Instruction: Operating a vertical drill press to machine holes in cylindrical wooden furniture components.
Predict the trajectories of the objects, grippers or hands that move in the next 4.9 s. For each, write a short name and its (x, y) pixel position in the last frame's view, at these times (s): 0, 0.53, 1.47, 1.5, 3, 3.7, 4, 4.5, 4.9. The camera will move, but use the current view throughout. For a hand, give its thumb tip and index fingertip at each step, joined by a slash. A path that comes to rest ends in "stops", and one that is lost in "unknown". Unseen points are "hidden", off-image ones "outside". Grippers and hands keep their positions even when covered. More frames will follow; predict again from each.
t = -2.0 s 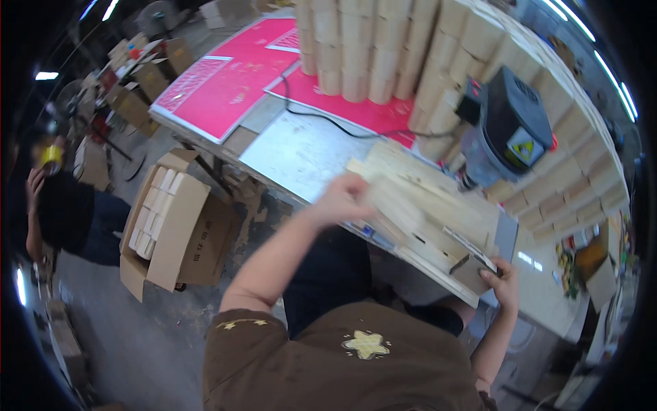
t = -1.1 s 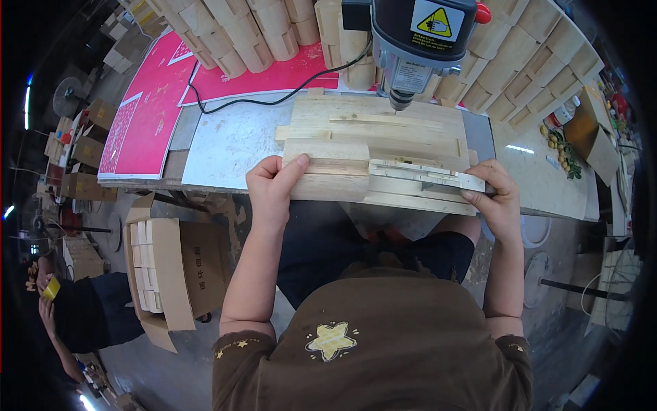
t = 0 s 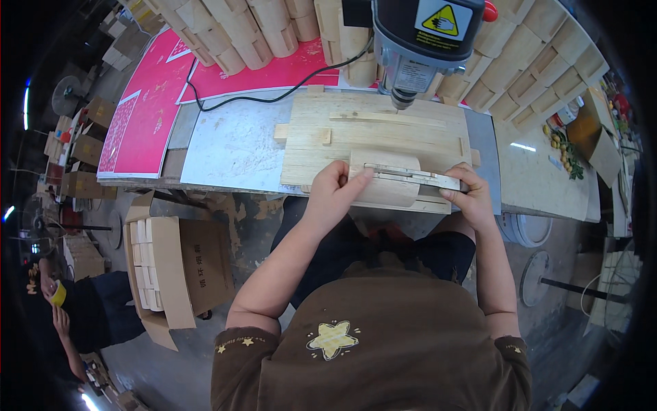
slotted wooden cylinder: (385, 179) (389, 133) (377, 128) (377, 128) (403, 128) stops
wooden drilling jig: (411, 188) (414, 141) (408, 131) (407, 132) (429, 133) (432, 130) stops
drill press feed lever with red knob: (490, 12) (493, 10) (500, 6) outside (501, 11) (470, 116) (457, 120) (517, 28) hidden
left hand: (365, 168)/(358, 181) (371, 162)/(358, 130) (367, 157)/(359, 132) (368, 156)/(360, 131) (384, 155)/(377, 128) (392, 155)/(384, 127) stops
right hand: (440, 194)/(442, 179) (446, 145)/(449, 131) (511, 15)/(510, 6) (508, 11)/(505, 1) (499, 10)/(490, 11) (482, 122)/(473, 113) (463, 128)/(461, 114) (513, 19)/(506, 16) (465, 125)/(462, 109)

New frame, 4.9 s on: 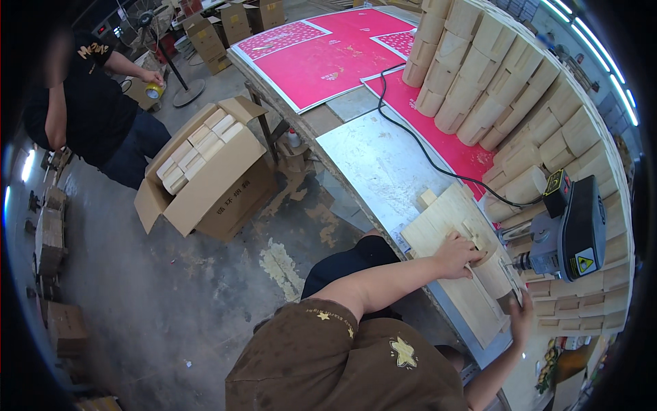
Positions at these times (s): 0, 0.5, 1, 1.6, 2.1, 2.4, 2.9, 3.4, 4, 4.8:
slotted wooden cylinder: (494, 274) (484, 282) (451, 259) (368, 136) (368, 134) (374, 134) (374, 134) (374, 134) hidden hidden
slotted wooden cylinder: (527, 186) (527, 186) (527, 186) (527, 186) (527, 186) (527, 186) (526, 182) (526, 182) (528, 168) (452, 273)
wooden drilling jig: (502, 290) (483, 300) (477, 318) (461, 341) (469, 332) (464, 321) (464, 319) (463, 319) (464, 317) (468, 309)
left hand: (469, 280)/(482, 258) (463, 286)/(474, 262) (433, 263)/(442, 242) (360, 142)/(362, 123) (363, 139)/(362, 122) (440, 142)/(429, 144) (519, 197)/(522, 167) (524, 200)/(515, 178) (521, 182)/(524, 158) (455, 272)/(464, 258)
right hand: (519, 300)/(526, 289) (500, 314)/(505, 307) (491, 335)/(496, 329) (486, 367)/(493, 361) (488, 363)/(497, 357) (480, 352)/(489, 346) (476, 351)/(484, 347) (476, 353)/(483, 348) (478, 351)/(485, 347) (482, 330)/(493, 318)

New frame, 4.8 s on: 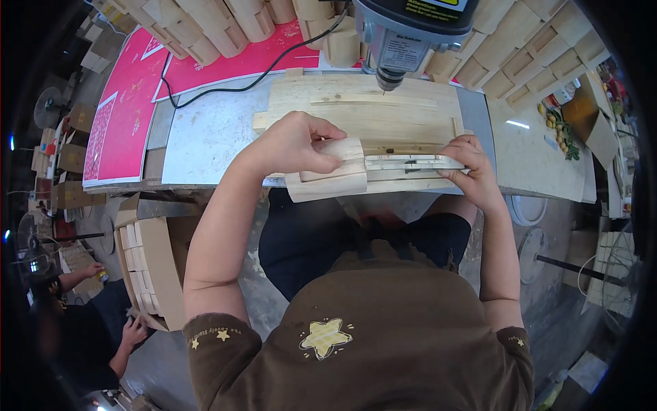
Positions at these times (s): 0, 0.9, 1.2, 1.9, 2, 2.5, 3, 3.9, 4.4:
slotted wooden cylinder: (327, 170) (359, 169) (386, 160) (363, 114) (362, 113) (358, 114) (364, 113) (386, 115) (389, 112)
wooden drilling jig: (402, 171) (402, 171) (408, 165) (387, 116) (386, 117) (391, 121) (394, 118) (411, 121) (412, 118)
drill press feed lever with red knob: outside outside outside outside outside outside (456, 111) (477, 87) (472, 99)
left hand: (333, 164)/(338, 137) (306, 160)/(304, 146) (367, 198)/(349, 156) (344, 146)/(335, 116) (341, 145)/(334, 119) (340, 146)/(335, 119) (342, 145)/(336, 116) (361, 143)/(355, 125) (365, 142)/(358, 118)
right hand: (441, 175)/(440, 155) (440, 174)/(439, 154) (440, 168)/(441, 149) (417, 118)/(420, 97) (418, 117)/(422, 87) outside (442, 115)/(441, 107) (475, 89)/(472, 86) (461, 101)/(463, 92)

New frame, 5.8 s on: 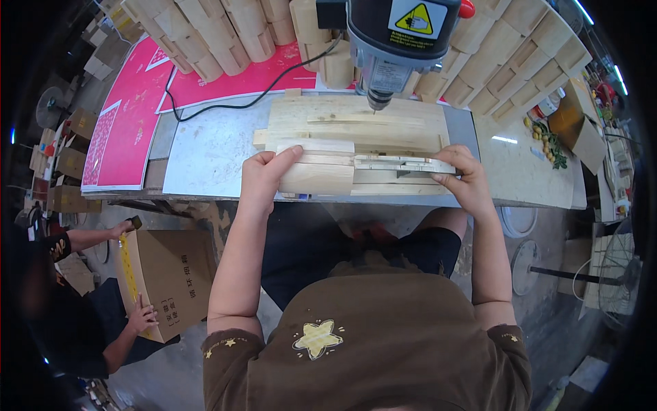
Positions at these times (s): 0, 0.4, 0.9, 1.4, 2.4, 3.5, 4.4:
slotted wooden cylinder: (316, 167) (361, 170) (364, 140) (355, 129) (352, 130) (376, 133) (301, 169)
wooden drilling jig: (395, 173) (391, 174) (386, 143) (384, 135) (383, 137) (397, 138) (397, 190)
drill press feed lever with red knob: (466, 9) (466, 9) (466, 9) (466, 9) (450, 121) (446, 133) (478, 13)
left hand: (296, 147)/(292, 163) (327, 152)/(327, 167) (348, 179)/(332, 137) (335, 161)/(330, 130) (334, 160)/(329, 135) (354, 159)/(348, 136) (283, 180)/(279, 166)
right hand: (434, 177)/(435, 160) (420, 179)/(419, 161) (416, 149)/(417, 133) (435, 95)/(439, 66) (439, 116)/(444, 106) (433, 123)/(439, 114) (439, 193)/(439, 175)

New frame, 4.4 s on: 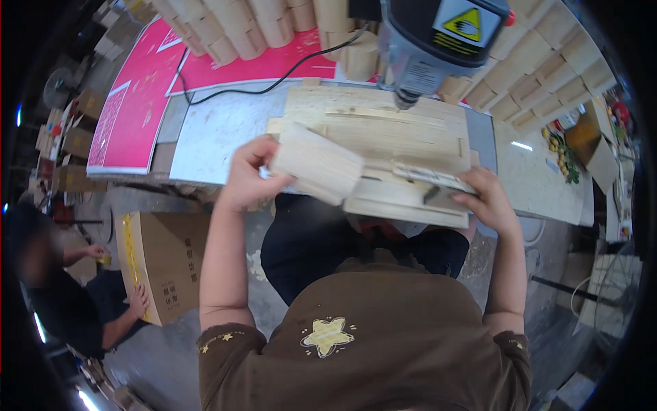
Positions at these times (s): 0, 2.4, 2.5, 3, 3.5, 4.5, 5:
slotted wooden cylinder: (316, 163) (371, 124) (372, 124) (374, 123) (396, 128) stops
wooden drilling jig: (413, 191) (401, 134) (403, 133) (403, 131) (418, 136) stops
drill press feed lever with red knob: (509, 18) (500, 17) (506, 30) (458, 133) (499, 22) (493, 115) (508, 18)
left hand: (296, 174)/(292, 159) (350, 155)/(345, 126) (350, 155)/(346, 126) (351, 155)/(346, 126) (371, 155)/(364, 126) (371, 155)/(364, 133) (380, 152)/(370, 129)
right hand: (455, 198)/(456, 180) outside (499, 17)/(499, 20) (447, 134)/(449, 119) outside/(492, 10) (481, 105)/(485, 95) (468, 80)/(471, 62)

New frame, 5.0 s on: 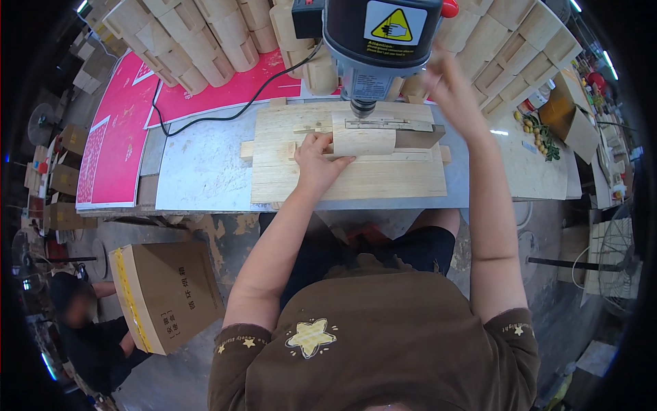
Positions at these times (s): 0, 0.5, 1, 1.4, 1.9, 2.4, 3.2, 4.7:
slotted wooden cylinder: (363, 135) (241, 163) (169, 167) stops
slotted wooden cylinder: (322, 73) (322, 73) (322, 73) (322, 73) (323, 74) (323, 74) (294, 76) (317, 198)
wooden drilling jig: (387, 139) (386, 201) (387, 212) (399, 211) (402, 226) (404, 225) (399, 217) (386, 195)
left hand: (350, 160)/(338, 140) (228, 171)/(220, 161) (177, 166)/(161, 159) (285, 97)/(269, 84) (315, 85)/(301, 63) (319, 80)/(304, 65) (298, 77)/(282, 57) (315, 191)/(325, 169)
right hand: (423, 77)/(424, 59) (435, 198)/(434, 182) (439, 212)/(438, 198) (448, 219)/(450, 205) (445, 235)/(447, 220) (445, 235)/(450, 220) (444, 230)/(448, 215) (430, 190)/(428, 173)

